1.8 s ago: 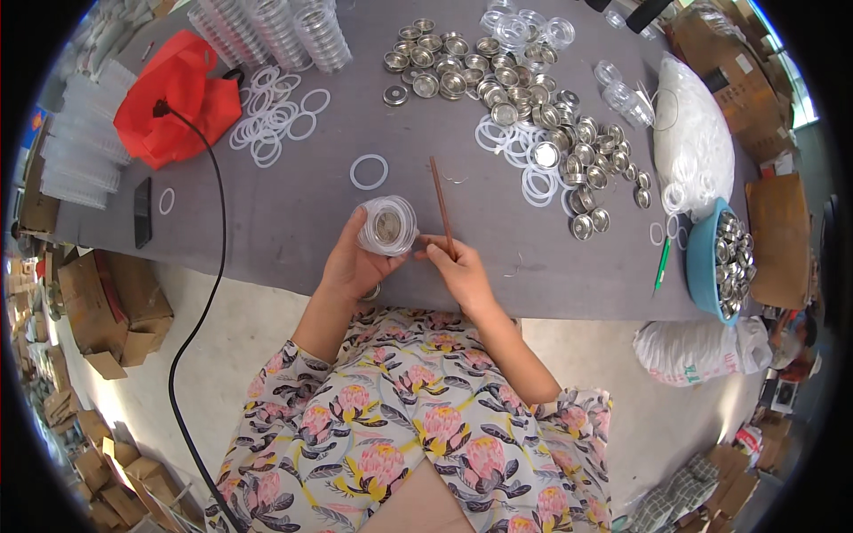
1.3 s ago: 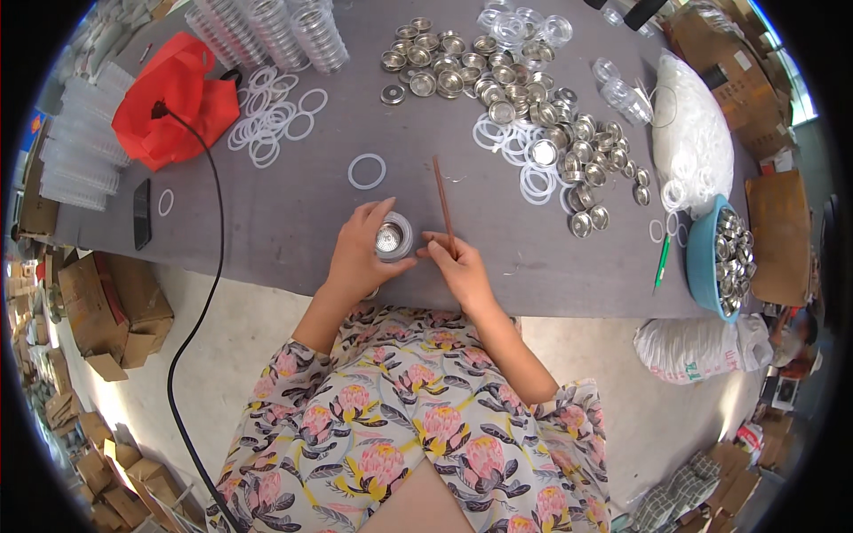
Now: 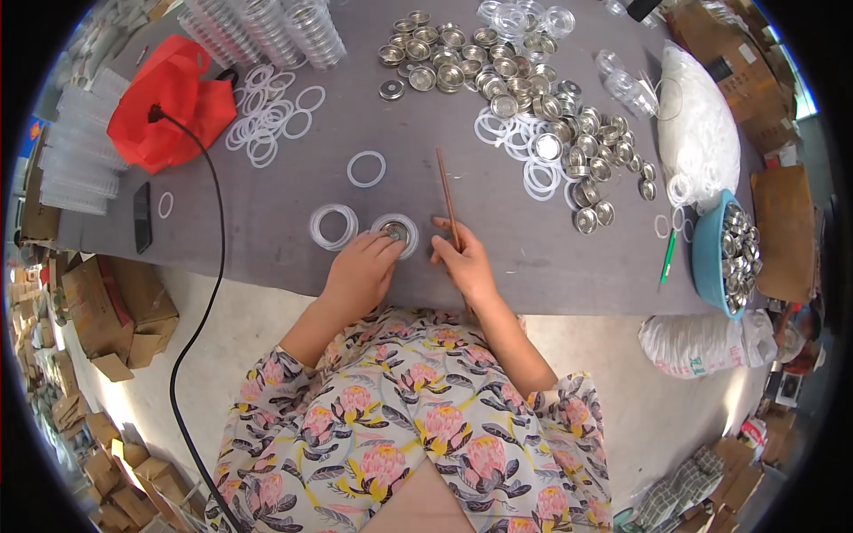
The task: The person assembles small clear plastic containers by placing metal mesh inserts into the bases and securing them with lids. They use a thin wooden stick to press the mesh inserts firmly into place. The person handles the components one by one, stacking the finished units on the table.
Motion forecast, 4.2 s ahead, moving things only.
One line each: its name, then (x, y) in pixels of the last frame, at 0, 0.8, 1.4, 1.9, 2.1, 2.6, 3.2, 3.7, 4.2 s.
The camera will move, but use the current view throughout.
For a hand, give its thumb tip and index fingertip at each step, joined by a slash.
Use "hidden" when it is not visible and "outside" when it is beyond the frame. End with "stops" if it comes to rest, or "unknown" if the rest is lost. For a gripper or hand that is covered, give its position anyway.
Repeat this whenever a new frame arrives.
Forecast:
thin wooden stick: (449, 203) (459, 202) (454, 203) (449, 205) (460, 204) (450, 203) (454, 205) (468, 210) (517, 219)
clear plastic lid with gasket: (333, 227) (333, 227) (334, 224) (336, 223) (334, 224) (335, 225) (341, 245) (402, 236) (387, 215)
round metal mesh insert: (395, 235) (340, 255) (331, 224) (333, 225) (333, 224) (334, 225) (339, 245) (401, 237) (384, 217)
clear plastic container with metal insert: (395, 237) (395, 237) (395, 237) (395, 237) (395, 237) (395, 237) (395, 237) (395, 237) (401, 219)
left hand: (394, 269)/(401, 245) (345, 272)/(335, 238) (336, 245)/(331, 233) (343, 247)/(341, 224) (339, 250)/(335, 224) (343, 251)/(338, 226) (344, 268)/(335, 257) (397, 262)/(396, 251) (394, 243)/(384, 216)
right hand: (433, 238)/(435, 222) (442, 237)/(439, 224) (441, 238)/(435, 229) (438, 238)/(435, 230) (443, 238)/(438, 231) (439, 239)/(435, 231) (441, 240)/(436, 232) (455, 238)/(447, 230) (501, 251)/(490, 244)

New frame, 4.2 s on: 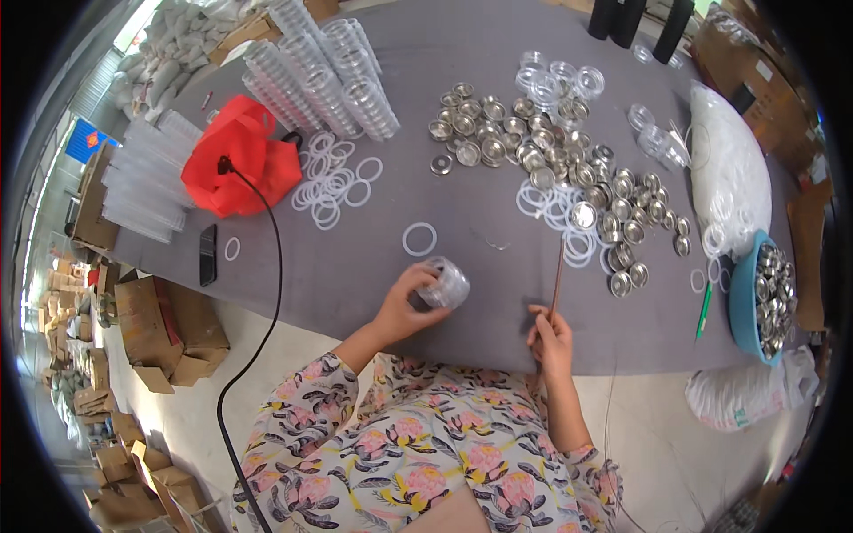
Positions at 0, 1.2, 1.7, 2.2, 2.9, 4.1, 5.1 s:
thin wooden stick: (556, 286) (543, 295) (542, 324) (533, 337) (530, 316) (625, 312) (632, 308)
stack of clear plastic lids: hidden (547, 91) (547, 91) (532, 97) (546, 135) hidden (521, 236)
stack of clear plastic lids: (662, 147) (662, 147) (662, 147) (662, 147) (662, 147) (659, 148) (588, 153)
left hand: (443, 307)/(435, 283) (444, 166)/(454, 140) (538, 148)/(543, 116) (531, 100)/(525, 88) (525, 124)/(528, 113) (670, 178)/(660, 139) (590, 163)/(579, 129)
right hand: (540, 316)/(531, 309) (541, 318)/(543, 336) (543, 330)/(552, 339) (532, 338)/(542, 348) (537, 332)/(545, 339) (624, 318)/(628, 327) (630, 316)/(632, 326)

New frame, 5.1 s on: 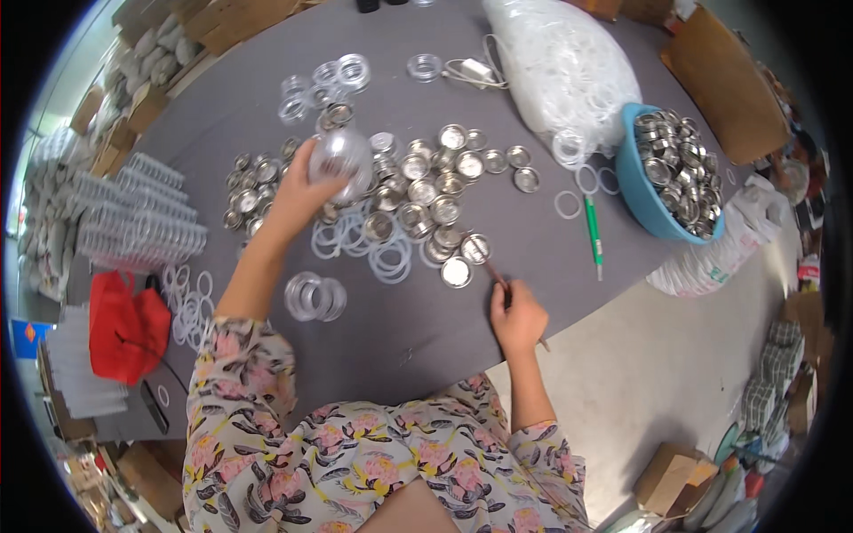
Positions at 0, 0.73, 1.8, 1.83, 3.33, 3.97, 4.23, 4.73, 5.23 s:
thin wooden stick: (496, 276) (499, 265) (503, 283) (503, 285) (493, 285) (495, 276) (499, 273) (501, 252) (499, 251)
stack of clear plastic lids: (340, 165) (293, 270) stops
short stack of clear plastic lids: (293, 99) (293, 99) (298, 110) (297, 112) (358, 294) stops
stack of clear plastic lids: (352, 72) (352, 72) (352, 72) (352, 72) (347, 83) (319, 105) (252, 124) (275, 308) (264, 320)
left hand: (342, 177)/(327, 144) (304, 277)/(286, 247) (307, 127)/(291, 87) (307, 129)/(290, 90) (347, 88)/(331, 80) (312, 104)/(309, 102) (254, 124)/(258, 119) (269, 305)/(256, 281) (416, 391)/(408, 353)
right hand: (498, 286)/(507, 293) (503, 279)/(513, 287) (508, 298)/(514, 303) (508, 297)/(514, 302) (502, 302)/(509, 307) (500, 293)/(510, 298) (502, 285)/(512, 291) (506, 269)/(513, 269) (510, 270)/(514, 263)

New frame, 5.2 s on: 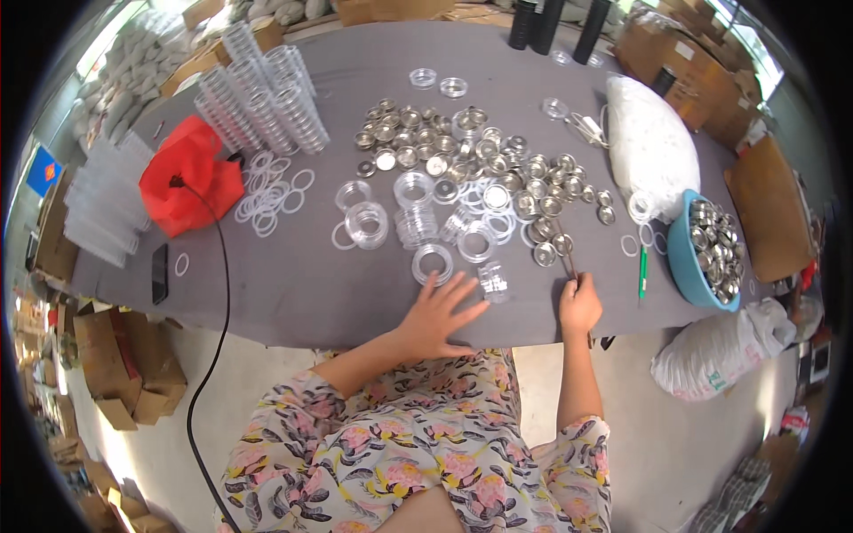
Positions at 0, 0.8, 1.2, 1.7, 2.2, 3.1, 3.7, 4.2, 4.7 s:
thin wooden stick: (570, 264) (565, 290) (589, 284) (599, 272) (636, 195) (586, 70) (571, 65) (616, 77) (607, 62)
short stack of clear plastic lids: (493, 281) (467, 288) stops
clear plastic lid: (422, 79) (422, 79) (420, 84) (454, 111) stops
clear plastic lid: (453, 88) (453, 88) (448, 102) (464, 108) (484, 116) stops
clear plastic lid: (554, 109) (554, 109) (554, 109) (554, 109) (534, 143) (545, 145) stops
clear plastic lid: (561, 57) (561, 57) (561, 57) (561, 57) (561, 57) (561, 57) (553, 61) (511, 138) (511, 138)
left hand: (470, 349)/(486, 304) (500, 157)/(497, 128) (443, 103)/(425, 81) (509, 127)/(513, 112) (528, 150)/(534, 147) (498, 135)/(480, 100) (501, 128)/(484, 102) (495, 115)/(481, 102) (493, 120)/(481, 102)
right hand: (575, 281)/(577, 278) (568, 321)/(567, 307) (592, 332)/(590, 311) (602, 322)/(600, 304) (654, 249)/(648, 228) (608, 77)/(605, 76) (587, 62)/(583, 65) (631, 76)/(623, 76) (620, 70)/(619, 71)

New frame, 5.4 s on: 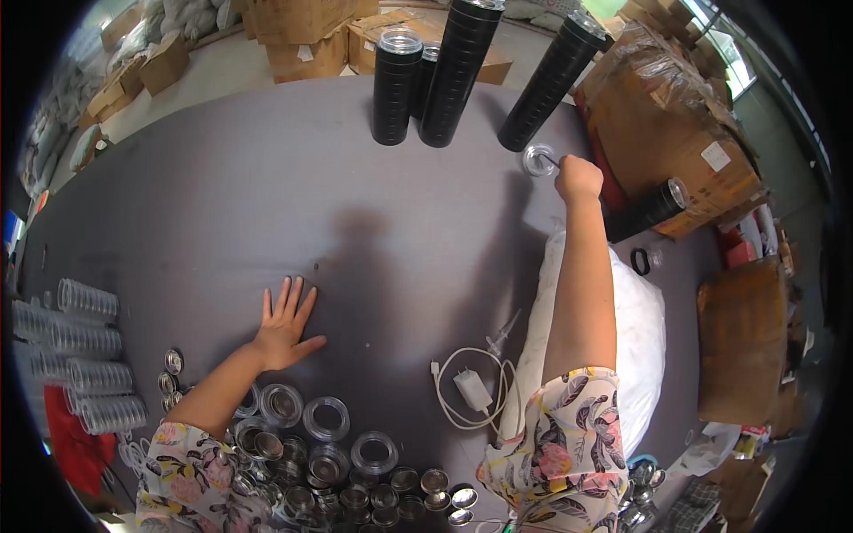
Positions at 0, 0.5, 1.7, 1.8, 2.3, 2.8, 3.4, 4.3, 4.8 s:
thin wooden stick: (550, 160) (514, 227) (400, 520) (390, 513) (372, 518) stops
clear plastic lid: (538, 160) (479, 213) (324, 398) stops
left hand: (322, 343)/(307, 291) (328, 331)/(315, 283) (272, 480)/(281, 461) (274, 518)/(285, 509) outside outside outside (276, 518)/(270, 507) outside
right hand: (567, 175)/(564, 173) (543, 240)/(534, 235) outside/(411, 526) outside/(400, 527) outside unknown

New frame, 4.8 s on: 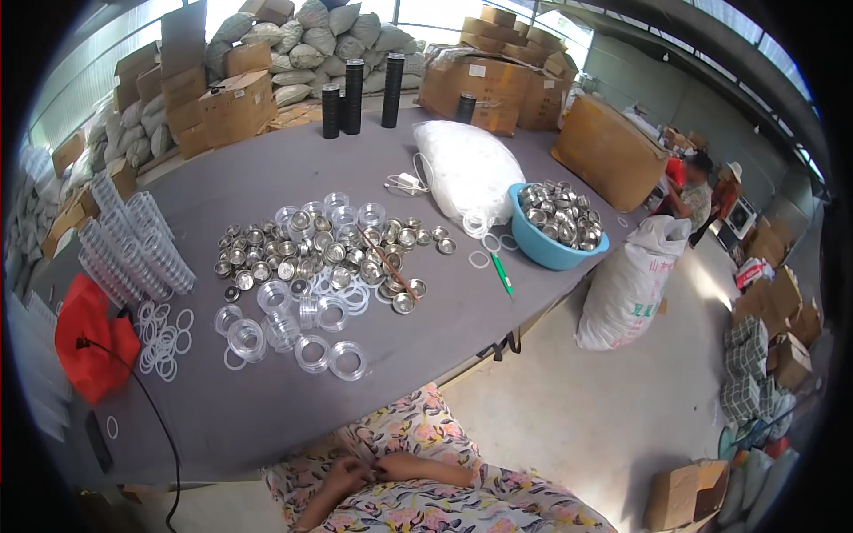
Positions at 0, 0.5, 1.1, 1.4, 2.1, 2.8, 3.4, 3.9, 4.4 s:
right hand: (377, 478)/(378, 472) (398, 414)/(394, 406) (411, 378)/(408, 372) (414, 384)/(404, 371) (397, 364)/(398, 359) (699, 369)/(655, 417) unknown

